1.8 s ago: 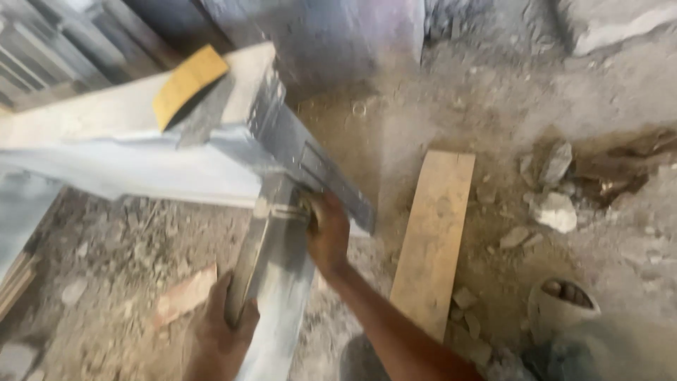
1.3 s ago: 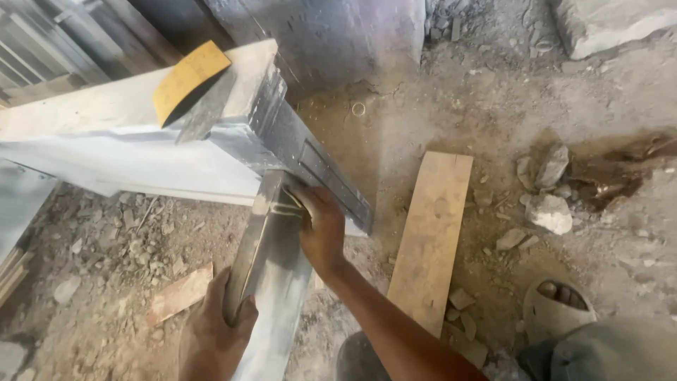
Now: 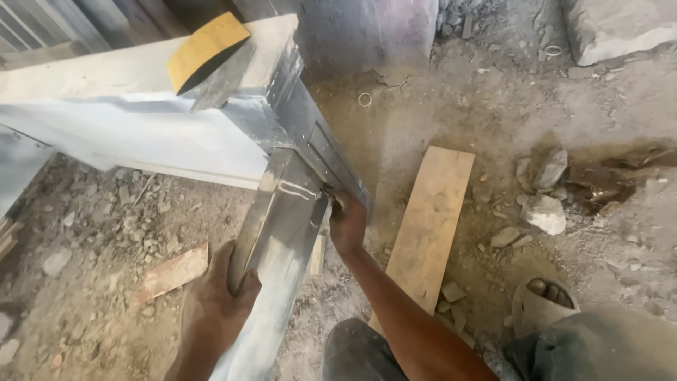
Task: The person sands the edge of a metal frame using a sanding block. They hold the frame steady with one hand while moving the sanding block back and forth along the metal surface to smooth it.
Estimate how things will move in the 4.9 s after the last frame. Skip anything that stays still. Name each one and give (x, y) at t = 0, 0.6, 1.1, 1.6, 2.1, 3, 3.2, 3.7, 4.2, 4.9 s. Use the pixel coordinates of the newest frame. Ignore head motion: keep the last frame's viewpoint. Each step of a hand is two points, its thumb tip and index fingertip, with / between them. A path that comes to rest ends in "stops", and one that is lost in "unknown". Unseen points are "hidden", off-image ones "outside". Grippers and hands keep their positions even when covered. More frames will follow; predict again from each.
dark folded sandpaper pad: (333, 201) (331, 199) (365, 216) (316, 237) (322, 212) (322, 208) (324, 212) (300, 231) (306, 203) (292, 201)
left hand: (252, 271)/(235, 242) (253, 276)/(234, 244) (251, 274)/(235, 243) (251, 276)/(235, 249) (251, 278)/(234, 249) (253, 276)/(232, 245) (252, 276)/(233, 247) (253, 274)/(237, 245) (253, 274)/(239, 249) (236, 260)/(240, 243)
right hand: (324, 191)/(320, 177) (329, 202)/(328, 198) (356, 211)/(352, 209) (308, 242)/(313, 214) (309, 225)/(322, 198) (311, 232)/(331, 194) (320, 233)/(332, 192) (301, 255)/(308, 211) (288, 223)/(309, 191) (259, 231)/(278, 187)

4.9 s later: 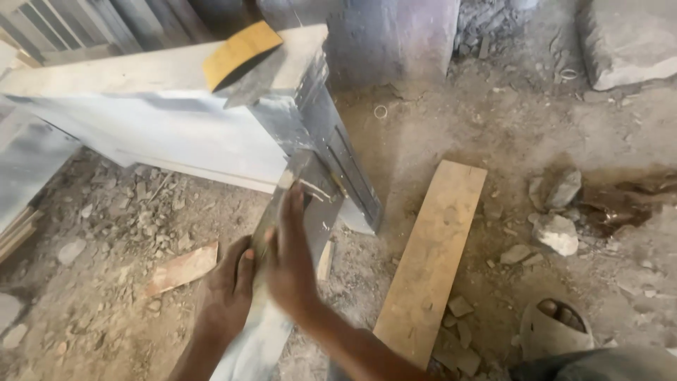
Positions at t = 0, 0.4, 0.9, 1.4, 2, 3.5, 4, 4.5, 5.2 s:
dark folded sandpaper pad: (303, 201) (287, 217) (265, 193) (289, 208) (382, 202) (298, 196) (306, 177) (298, 189) (301, 174)
left hand: (244, 256)/(249, 241) (198, 262)/(214, 241) (153, 275)/(168, 249) (255, 262)/(246, 227) (311, 220)/(309, 190) (240, 326)/(226, 271) (240, 325)/(232, 272) (240, 324)/(230, 271) (243, 317)/(233, 262)
right hand: (269, 228)/(290, 187) (270, 269)/(256, 219) (288, 239)/(259, 236) (295, 217)/(288, 199) (410, 194)/(401, 196) (295, 220)/(302, 192) (298, 201)/(312, 174) (296, 204)/(309, 176) (293, 204)/(308, 172)

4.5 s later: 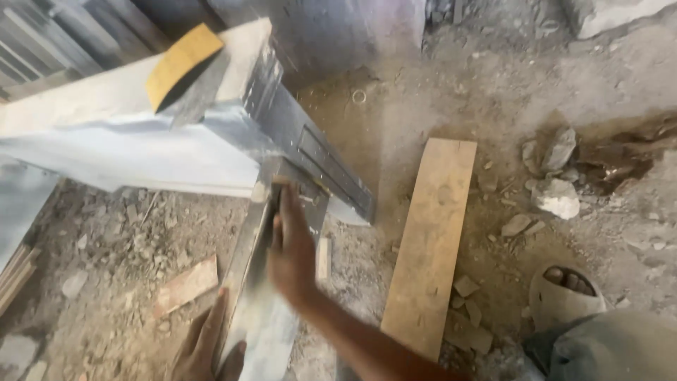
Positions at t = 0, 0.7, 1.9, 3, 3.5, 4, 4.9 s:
dark folded sandpaper pad: (278, 198) (278, 183) (266, 192) (282, 201) (289, 221) (300, 217) (310, 199)
right hand: (279, 214)/(288, 183) (273, 217)/(287, 178) (267, 227)/(275, 182) (276, 236)/(287, 197) (280, 241)/(296, 210) (294, 238)/(308, 206) (312, 220)/(307, 194)

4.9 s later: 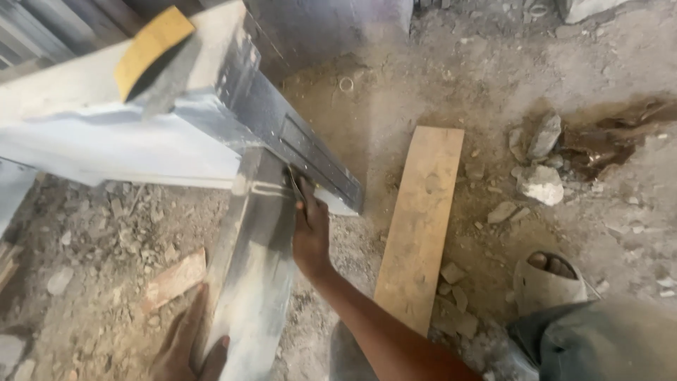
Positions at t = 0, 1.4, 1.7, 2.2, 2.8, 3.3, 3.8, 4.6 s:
dark folded sandpaper pad: (294, 184) (323, 197) (326, 202) (310, 199) (306, 210) (311, 207) (312, 196) (314, 196)
right hand: (296, 205)/(291, 180) (323, 211)/(318, 192) (322, 212)/(326, 197) (307, 211)/(308, 198) (308, 225)/(310, 192) (293, 226)/(306, 192) (296, 211)/(307, 180) (316, 208)/(307, 187)

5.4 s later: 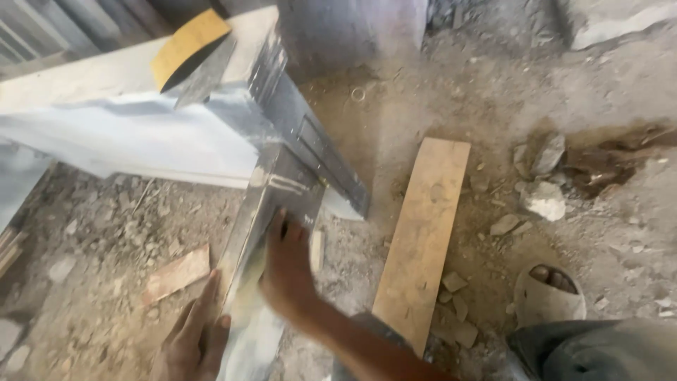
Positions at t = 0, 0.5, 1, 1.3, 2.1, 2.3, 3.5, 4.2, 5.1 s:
dark folded sandpaper pad: (284, 226) (259, 221) (278, 222) (277, 214) (271, 221) (272, 223) (306, 232) (325, 206) (308, 207)
left hand: (226, 319)/(214, 274) (209, 320)/(210, 279) (219, 320)/(213, 280) (218, 324)/(211, 284) (218, 320)/(212, 282) (215, 321)/(210, 283) (219, 321)/(212, 284) (194, 350)/(207, 292) (220, 374)/(186, 335)
right hand: (279, 259)/(285, 202) (258, 271)/(256, 211) (294, 260)/(274, 205) (272, 254)/(270, 197) (287, 255)/(273, 200) (276, 266)/(270, 208) (291, 257)/(312, 211) (333, 216)/(327, 222) (311, 194)/(323, 195)

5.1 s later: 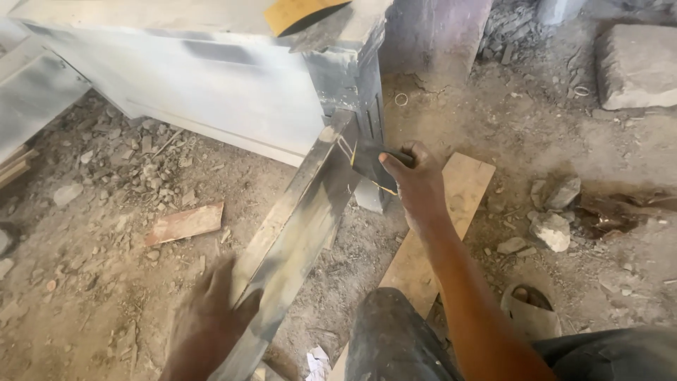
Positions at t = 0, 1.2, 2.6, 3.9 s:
dark folded sandpaper pad: (376, 166) (305, 218) (289, 254) (320, 223)
left hand: (263, 292)/(234, 255) (231, 325)/(228, 296) (312, 147)/(310, 183) (313, 144)/(317, 175)
right hand: (382, 155)/(391, 159) (305, 192)/(323, 186) (281, 267)/(313, 237) (314, 213)/(339, 206)

